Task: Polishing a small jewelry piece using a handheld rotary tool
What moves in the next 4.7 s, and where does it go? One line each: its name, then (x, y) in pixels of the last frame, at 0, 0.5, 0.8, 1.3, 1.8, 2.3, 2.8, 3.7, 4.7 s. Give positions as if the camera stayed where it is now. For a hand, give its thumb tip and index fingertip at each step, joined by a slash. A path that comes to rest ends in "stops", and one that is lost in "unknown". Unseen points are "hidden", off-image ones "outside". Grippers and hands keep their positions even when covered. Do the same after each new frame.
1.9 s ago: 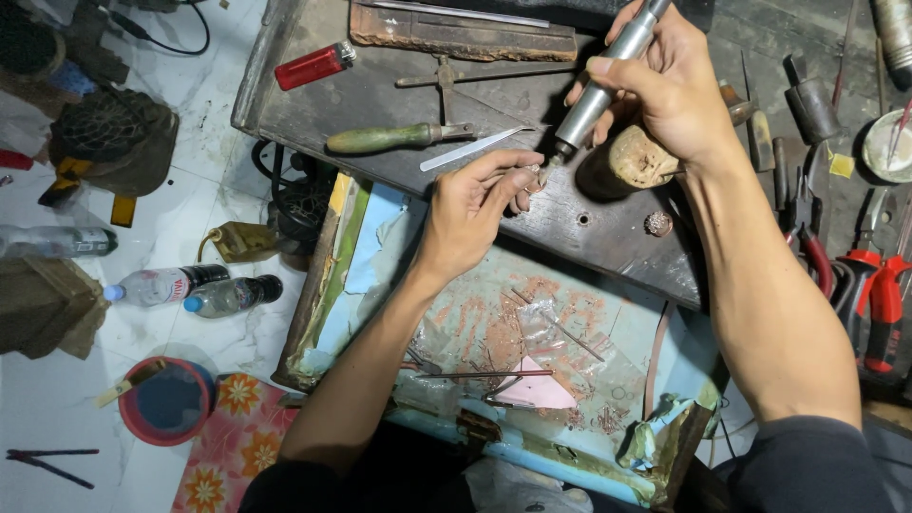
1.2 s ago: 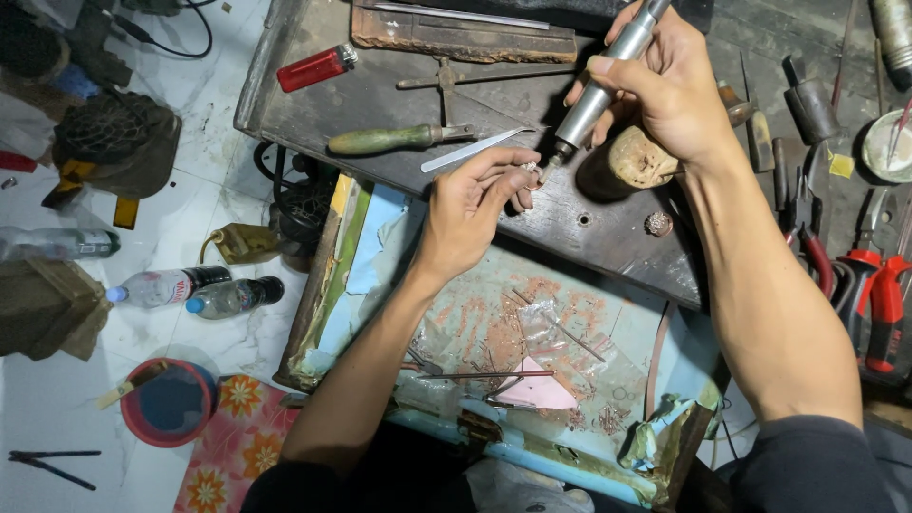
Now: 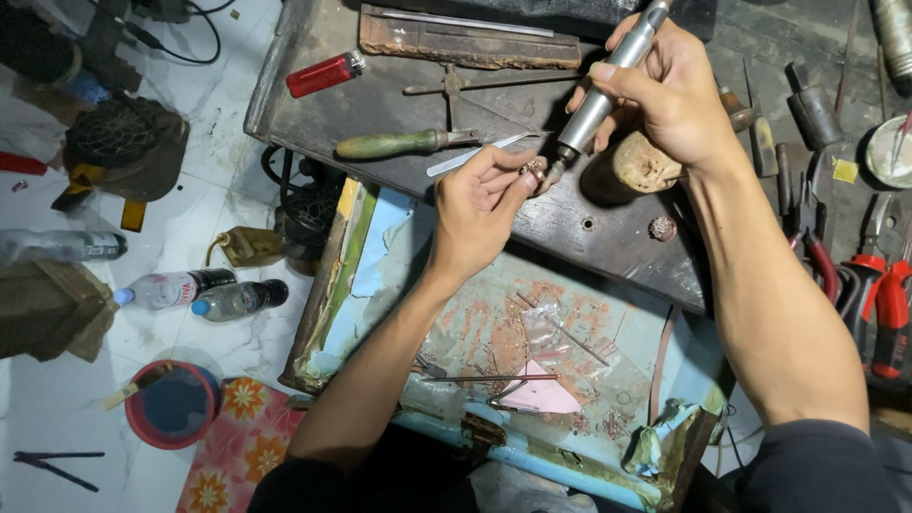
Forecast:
left hand: (534, 179)/(531, 168) (535, 178)/(532, 170) (535, 180)/(530, 171) (539, 181)/(538, 165) (539, 185)/(539, 164) (537, 185)/(536, 174) (538, 180)/(537, 162) (550, 192)/(535, 183) (561, 190)/(528, 182)

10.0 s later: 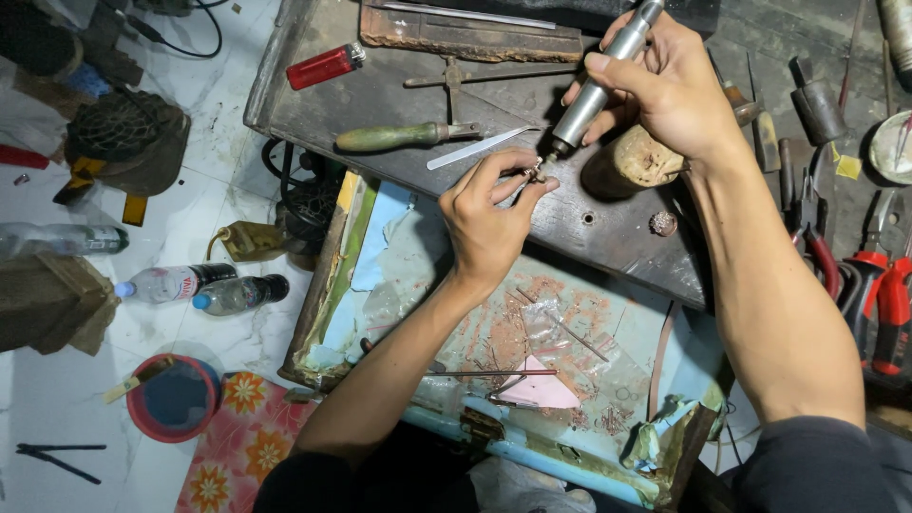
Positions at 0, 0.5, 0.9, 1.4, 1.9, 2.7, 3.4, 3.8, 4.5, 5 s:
left hand: (556, 180)/(533, 164) (556, 179)/(534, 161) (564, 184)/(540, 166) (562, 185)/(536, 165) (558, 183)/(533, 162) (544, 184)/(534, 161) (554, 180)/(534, 163) (549, 187)/(530, 172) (527, 192)/(529, 183) (532, 197)/(528, 191)

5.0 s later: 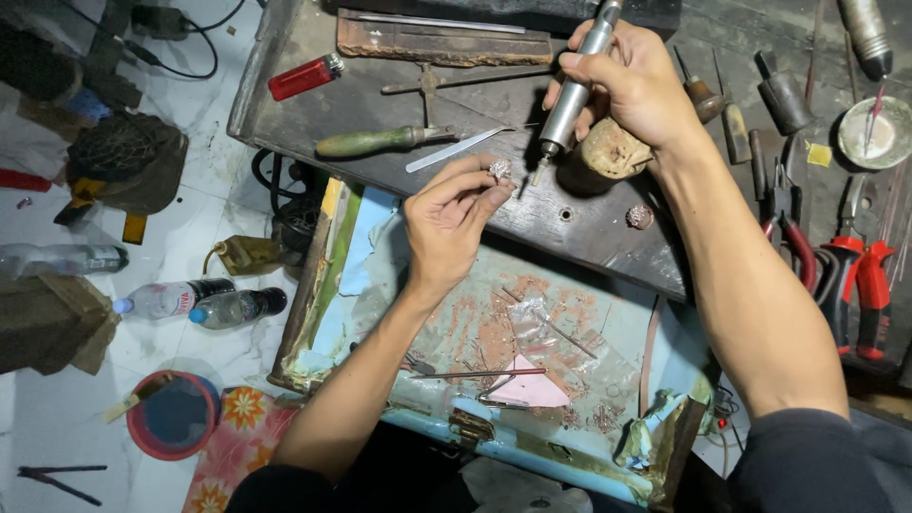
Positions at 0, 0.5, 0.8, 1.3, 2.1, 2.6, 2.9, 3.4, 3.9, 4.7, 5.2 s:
silver rotary tool handpiece: (579, 78) (581, 77) (576, 86) (577, 82) (579, 83) (580, 80) (579, 65) (575, 55) (589, 51) (589, 59) (582, 57)
ornate copper-colored ring: (640, 217) (640, 217) (640, 217) (596, 250) (488, 123) (491, 132) (489, 133) (494, 135) hidden hidden (489, 152)
left hand: (505, 193)/(500, 188) (497, 194)/(489, 181) (644, 276)/(647, 238) (608, 269)/(611, 239) (496, 132)/(488, 106) (492, 141)/(483, 110) (475, 131)/(485, 112) (499, 159)/(488, 104) (473, 149)/(495, 132) (628, 247)/(621, 197) (516, 170)/(495, 143)
right hand: (562, 59)/(575, 49) (562, 60)/(577, 48) (564, 62)/(578, 50) (566, 60)/(579, 49) (564, 60)/(574, 51) (563, 59)/(573, 50) (569, 44)/(575, 40) (566, 68)/(577, 28) (578, 51)/(592, 21) (579, 52)/(594, 24) (574, 50)/(584, 26)

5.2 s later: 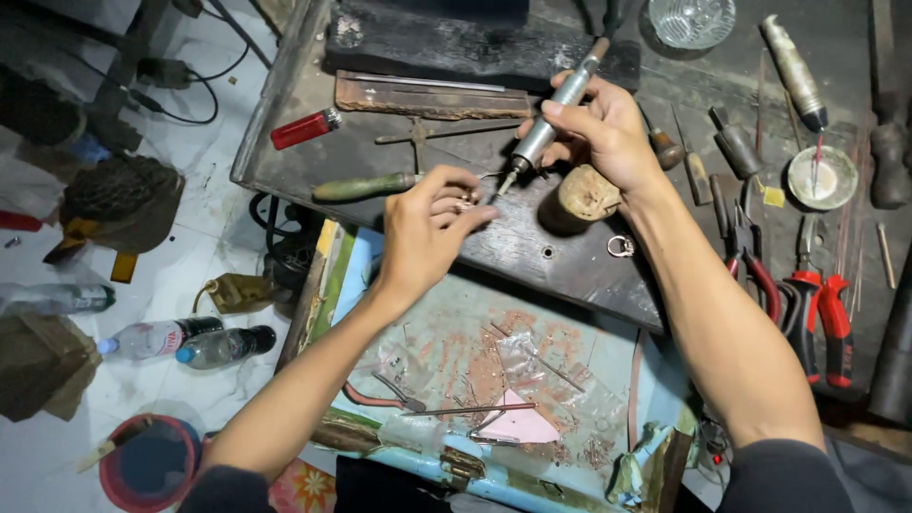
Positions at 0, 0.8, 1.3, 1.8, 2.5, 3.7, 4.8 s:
ornate copper-colored ring: (473, 197) (485, 177) (491, 181) (489, 179) (489, 182) (491, 185) (491, 193)
left hand: (498, 214)/(478, 189) (499, 199)/(482, 157) (492, 199)/(492, 168) (488, 197)/(492, 162) (490, 197)/(496, 167) (489, 200)/(496, 168) (497, 209)/(491, 182)

